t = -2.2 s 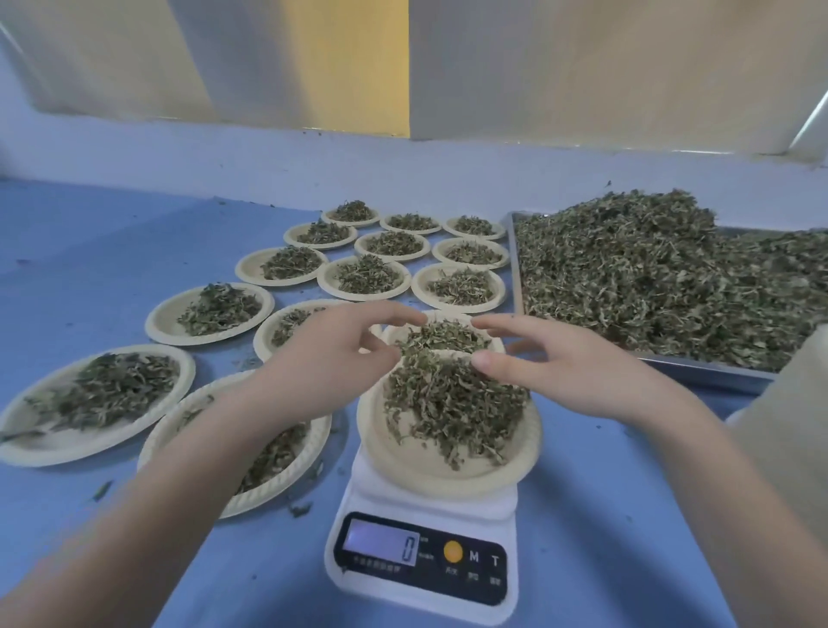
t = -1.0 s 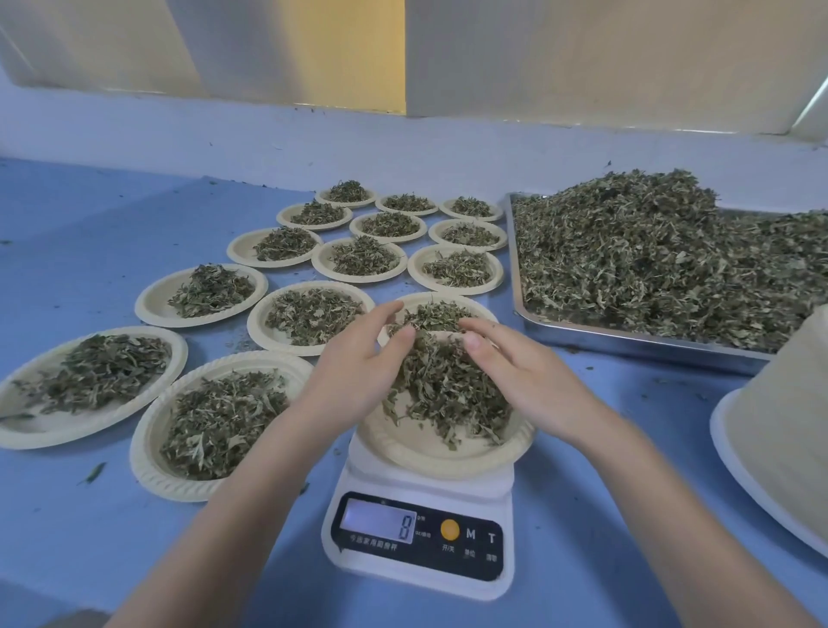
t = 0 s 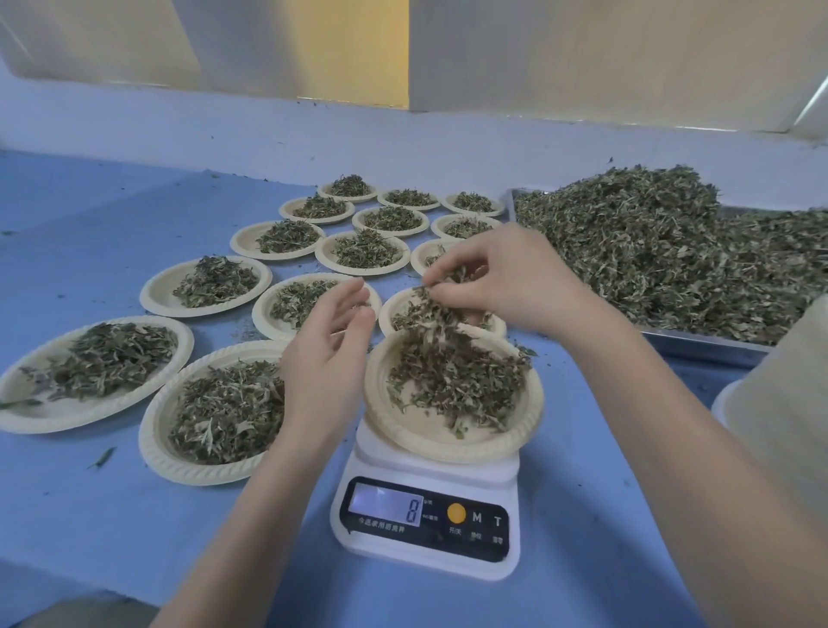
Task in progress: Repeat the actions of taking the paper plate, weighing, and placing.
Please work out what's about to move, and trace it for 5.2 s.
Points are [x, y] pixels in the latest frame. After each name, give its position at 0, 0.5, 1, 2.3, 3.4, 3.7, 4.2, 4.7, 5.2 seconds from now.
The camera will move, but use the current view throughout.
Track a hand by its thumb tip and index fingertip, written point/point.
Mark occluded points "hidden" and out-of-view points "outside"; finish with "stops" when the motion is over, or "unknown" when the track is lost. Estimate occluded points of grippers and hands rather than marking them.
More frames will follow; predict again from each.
paper plate with dried leaves: [453, 394] [453, 394] [453, 394] [453, 394] [453, 394] [453, 394] [453, 394] [451, 392] [350, 315]
pinch of dried leaves: [437, 308] [452, 292] [479, 278] [442, 303] [500, 279] [545, 257] hidden hidden hidden
left hand: [364, 308]/[368, 277] [379, 266]/[407, 257] [431, 236]/[462, 251] [400, 281]/[437, 286] [435, 295]/[461, 287] [526, 247]/[537, 230] [465, 267]/[475, 249] [405, 333]/[367, 306] [262, 316]/[247, 245]
right hand: [430, 291]/[421, 289] [448, 278]/[443, 262] [485, 267]/[481, 253] [429, 309]/[419, 296] [485, 276]/[474, 262] [533, 237]/[523, 230] [518, 309]/[518, 273] [513, 345]/[505, 327] [416, 276]/[407, 280]

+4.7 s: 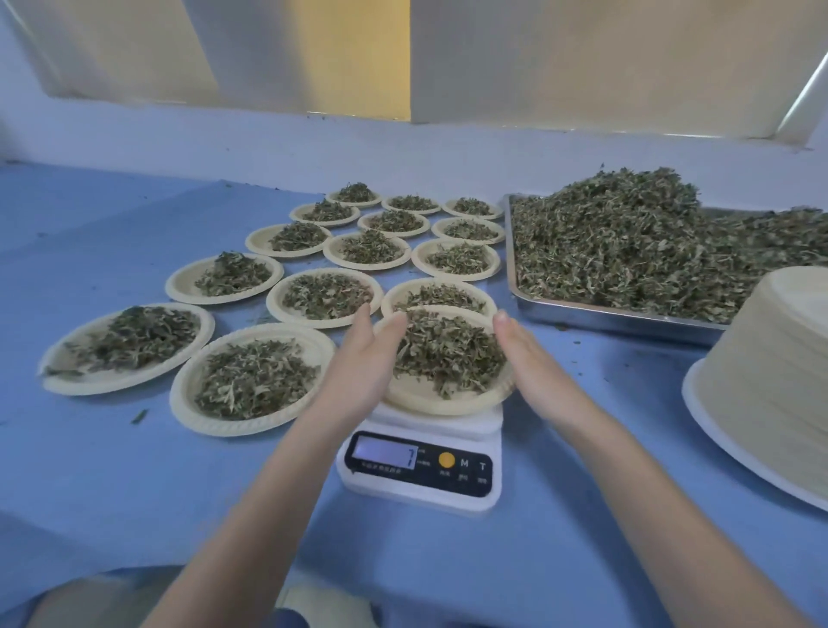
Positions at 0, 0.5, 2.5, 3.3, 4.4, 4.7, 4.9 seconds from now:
paper plate with dried leaves: [444, 361] [356, 296] [301, 193] stops
paper plate: [800, 298] hidden hidden hidden outside outside outside
left hand: [402, 306]/[370, 288] [278, 294]/[266, 233] [248, 190]/[242, 199] [232, 183]/[238, 177] [807, 298]/[781, 283] [749, 286]/[789, 285] [759, 273]/[796, 280]
right hand: [495, 314]/[494, 308] [413, 260]/[406, 267] [286, 192]/[293, 197] [255, 185]/[243, 183] outside outside outside

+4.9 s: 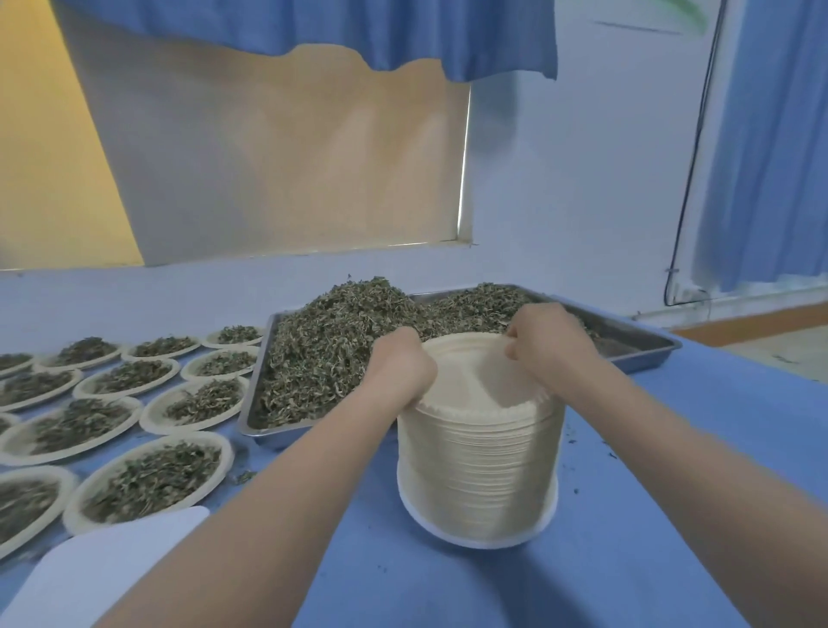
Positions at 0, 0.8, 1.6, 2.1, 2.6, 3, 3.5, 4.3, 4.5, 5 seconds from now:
paper plate: [475, 377] [153, 488] [134, 568] stops
handful of dried leaves: hidden hidden hidden hidden hidden hidden hidden [300, 384] [298, 387] [291, 412]
left hand: [398, 366]/[414, 367] [45, 501]/[76, 460] outside outside outside outside outside [267, 399]/[275, 376] [269, 399]/[273, 379] [255, 398]/[264, 381]
right hand: [528, 346]/[521, 348] [227, 416]/[233, 435] [165, 434]/[204, 410] [152, 450]/[179, 411] [87, 576]/[175, 432] outside/[220, 485] [192, 529]/[261, 449] [310, 375]/[327, 352] [305, 380]/[307, 359] [269, 393]/[271, 401]

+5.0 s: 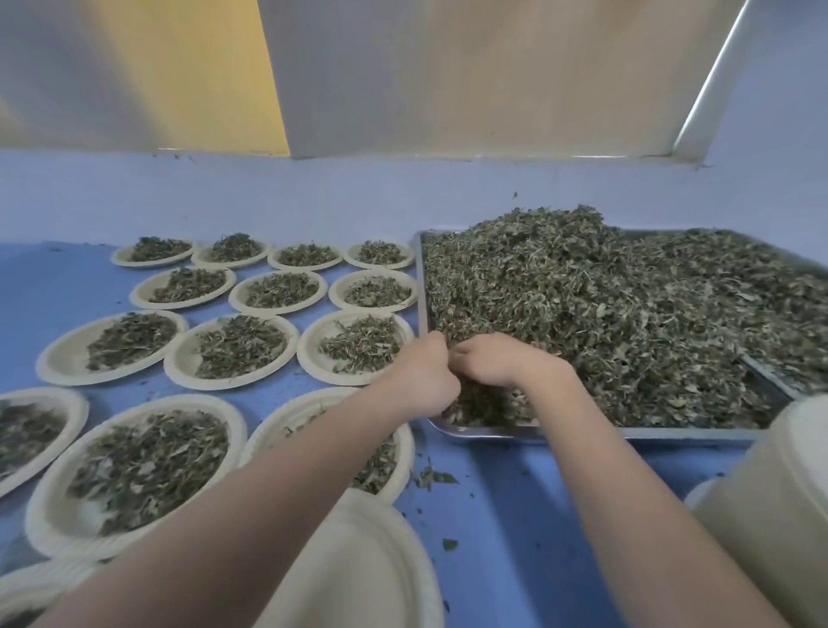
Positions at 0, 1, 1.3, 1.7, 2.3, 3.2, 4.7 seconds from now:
paper plate: [356, 576] [356, 576] [356, 576] [356, 576] [356, 576] [237, 495] [69, 282]
handful of dried leaves: [468, 385] [488, 338] [382, 374] outside outside [201, 519] [55, 278]
left hand: [440, 369]/[444, 343] [429, 319]/[449, 369] [296, 362]/[359, 398] [81, 540]/[122, 505] outside [7, 605]/[4, 587] outside
right hand: [445, 356]/[439, 361] [484, 286]/[473, 294] [349, 354]/[350, 333] outside/[180, 531] [298, 622]/[284, 584] [295, 455]/[320, 383] [47, 307]/[39, 299]

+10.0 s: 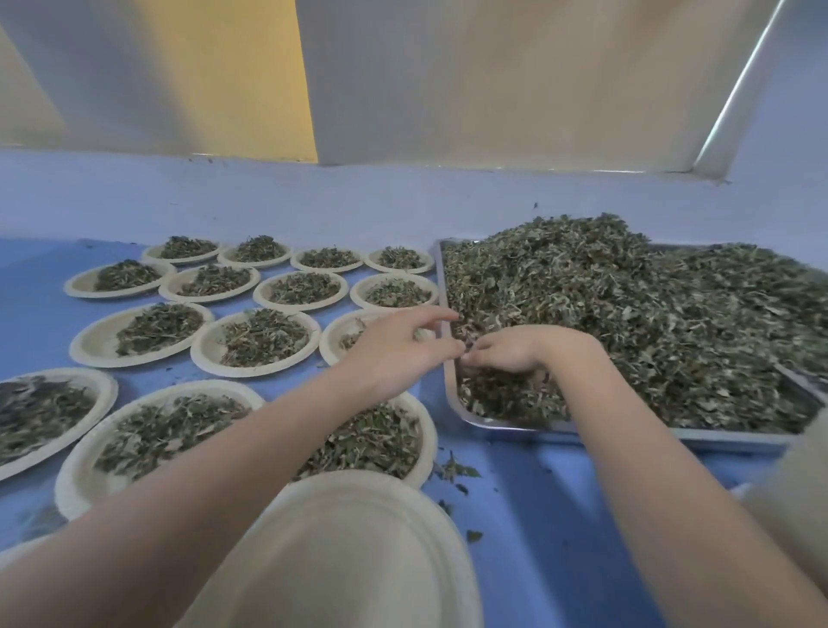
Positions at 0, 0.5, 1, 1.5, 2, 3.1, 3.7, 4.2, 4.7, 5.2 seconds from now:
paper plate: [343, 570] [343, 570] [343, 570] [343, 570] [343, 570] [343, 570] [343, 570] [312, 505] [25, 344] outside
handful of dried leaves: [498, 374] [513, 338] [479, 313] [300, 593] outside outside outside [287, 566] outside outside
left hand: [467, 340]/[467, 311] [503, 324]/[486, 331] [444, 295]/[490, 289] [241, 509]/[293, 540] outside/[146, 518] outside/[81, 602] outside/[73, 604] [134, 557]/[121, 473] outside outside
right hand: [458, 362]/[465, 351] [510, 335]/[515, 322] [469, 289]/[465, 288] [286, 543]/[292, 496] outside/[312, 497] outside/[246, 547] outside/[246, 573] [375, 428]/[401, 368] [85, 319]/[103, 295] [37, 301]/[29, 298]

